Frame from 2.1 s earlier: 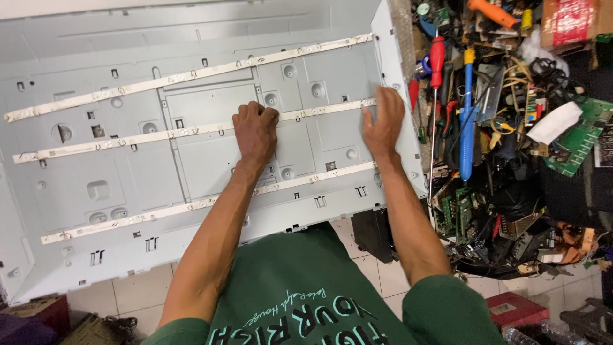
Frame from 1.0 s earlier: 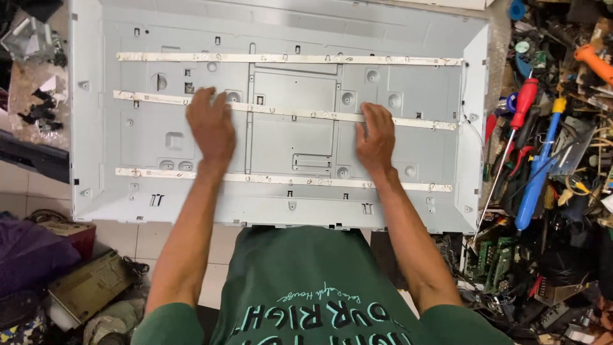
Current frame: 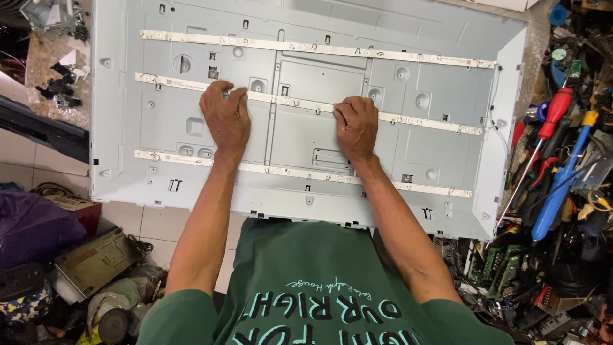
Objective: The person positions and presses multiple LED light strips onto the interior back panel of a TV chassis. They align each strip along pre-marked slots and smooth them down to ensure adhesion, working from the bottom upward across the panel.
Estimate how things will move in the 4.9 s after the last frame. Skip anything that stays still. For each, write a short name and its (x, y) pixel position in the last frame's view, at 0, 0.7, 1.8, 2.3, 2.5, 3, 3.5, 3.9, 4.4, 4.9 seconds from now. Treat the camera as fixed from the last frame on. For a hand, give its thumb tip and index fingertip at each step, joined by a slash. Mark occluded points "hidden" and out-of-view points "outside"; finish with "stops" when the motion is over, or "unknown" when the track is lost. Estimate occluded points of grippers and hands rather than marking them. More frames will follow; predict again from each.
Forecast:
left hand: (241, 92)/(245, 93) (213, 106)/(206, 92) (212, 91)/(200, 82) (236, 101)/(238, 96) (243, 104)/(239, 99) (244, 99)/(239, 99) (245, 95)/(239, 90) (246, 96)/(237, 91) (206, 93)/(199, 83) (209, 93)/(207, 88)

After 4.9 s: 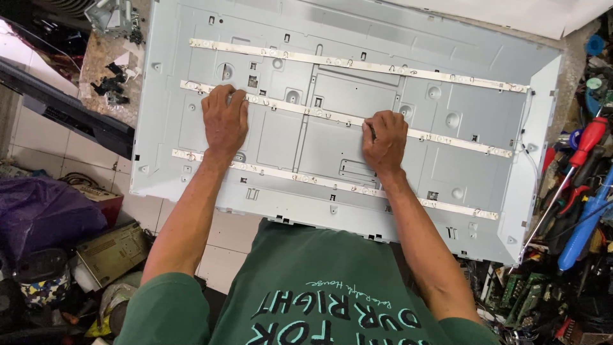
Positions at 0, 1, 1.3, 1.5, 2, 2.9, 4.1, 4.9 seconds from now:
left hand: (246, 100)/(245, 95) (249, 101)/(249, 91) (381, 143)/(387, 126) (408, 148)/(409, 132) (409, 148)/(408, 136) (403, 150)/(408, 138) (307, 120)/(307, 106) (248, 111)/(238, 93)
right hand: (365, 123)/(366, 125) (422, 135)/(438, 122) (457, 152)/(476, 137) (455, 150)/(478, 134) (454, 152)/(476, 135) (450, 153)/(451, 149) (347, 132)/(351, 115) (292, 133)/(296, 107)

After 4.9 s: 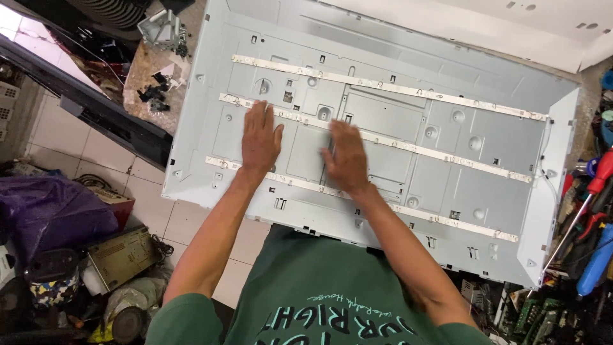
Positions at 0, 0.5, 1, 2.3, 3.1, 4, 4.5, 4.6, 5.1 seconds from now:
left hand: (281, 125)/(273, 108) (255, 118)/(251, 103) (218, 107)/(219, 94) (246, 115)/(245, 102) (276, 124)/(273, 108) (277, 123)/(276, 109) (274, 132)/(266, 109) stops
right hand: (323, 148)/(330, 124) (297, 137)/(305, 113) (262, 130)/(264, 109) (268, 141)/(283, 112) (289, 141)/(305, 113) (288, 141)/(303, 116) (293, 145)/(306, 118) (293, 145)/(306, 117) (309, 147)/(330, 117)

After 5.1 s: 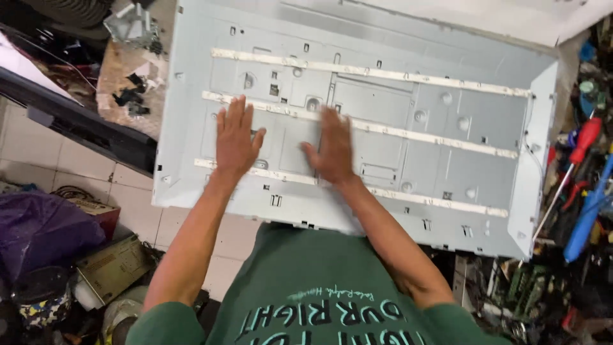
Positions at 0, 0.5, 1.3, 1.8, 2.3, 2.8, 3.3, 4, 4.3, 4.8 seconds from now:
white LED strip: (358, 125) (359, 123) (362, 124) (364, 124) (364, 125) (361, 123) (362, 123) (363, 126) (364, 126) (375, 127)
left hand: (264, 129)/(251, 106) (225, 117)/(219, 99) (224, 118)/(219, 106) (227, 110)/(217, 92) (234, 111)/(221, 95) (321, 130)/(318, 113) (325, 125)/(326, 113) (378, 143)/(379, 121) (431, 156)/(431, 135) (443, 157)/(443, 141)
right hand: (301, 142)/(320, 110) (339, 140)/(365, 112) (341, 139)/(365, 112) (341, 139)/(365, 113) (342, 139)/(367, 113) (344, 141)/(365, 117) (352, 139)/(371, 115) (402, 151)/(429, 128) (460, 152)/(490, 135) (482, 161)/(517, 146)

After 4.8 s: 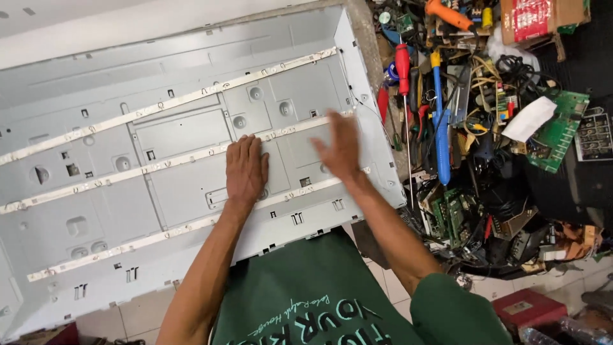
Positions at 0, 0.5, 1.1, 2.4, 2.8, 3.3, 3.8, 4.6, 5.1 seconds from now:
white LED strip: (170, 103) (170, 103) (170, 103) (182, 108) (178, 95) (170, 86) (160, 89) (134, 87) (72, 74)
left hand: (269, 153)/(259, 139) (268, 152)/(259, 139) (266, 154)/(258, 144) (146, 122)/(135, 114) (127, 99)/(122, 100) (129, 94)/(130, 91) (129, 99)/(122, 95) (119, 95)/(127, 93) (68, 66)/(77, 63)
right hand: (312, 138)/(327, 111) (323, 131)/(341, 100) (311, 139)/(320, 110) (236, 97)/(240, 88) (226, 80)/(228, 77) (223, 71)/(221, 67) (210, 75)/(213, 72) (192, 70)/(198, 70) (175, 81)/(176, 70)

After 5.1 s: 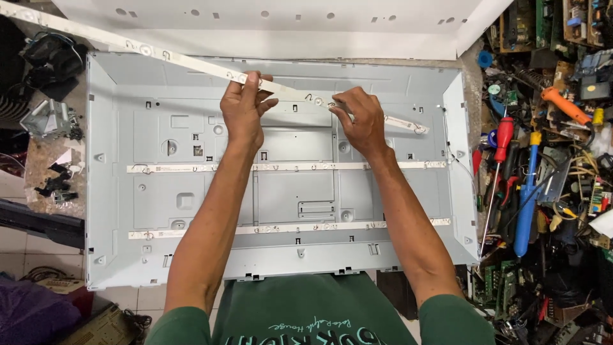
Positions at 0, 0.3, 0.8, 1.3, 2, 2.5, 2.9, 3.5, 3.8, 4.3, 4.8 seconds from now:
white LED strip: (251, 81) (250, 77) (321, 72) (291, 106) (285, 103) stops
left hand: (252, 75)/(256, 73) (250, 72)/(248, 57) (351, 80)/(354, 41) (292, 109)/(296, 91) (233, 105)/(232, 94) (234, 107)/(232, 96) (234, 104)/(231, 97) (233, 104)/(231, 98) (234, 104)/(230, 98) (230, 102)/(229, 98) (228, 102)/(228, 98)
right hand: (328, 107)/(332, 99) (331, 106)/(332, 103) (413, 152)/(461, 130) (341, 114)/(340, 104) (330, 104)/(329, 96) (331, 104)/(329, 96) (332, 104)/(332, 98) (331, 103)/(331, 100) (377, 100)/(377, 95) (461, 116)/(468, 106) (462, 106)/(468, 95)

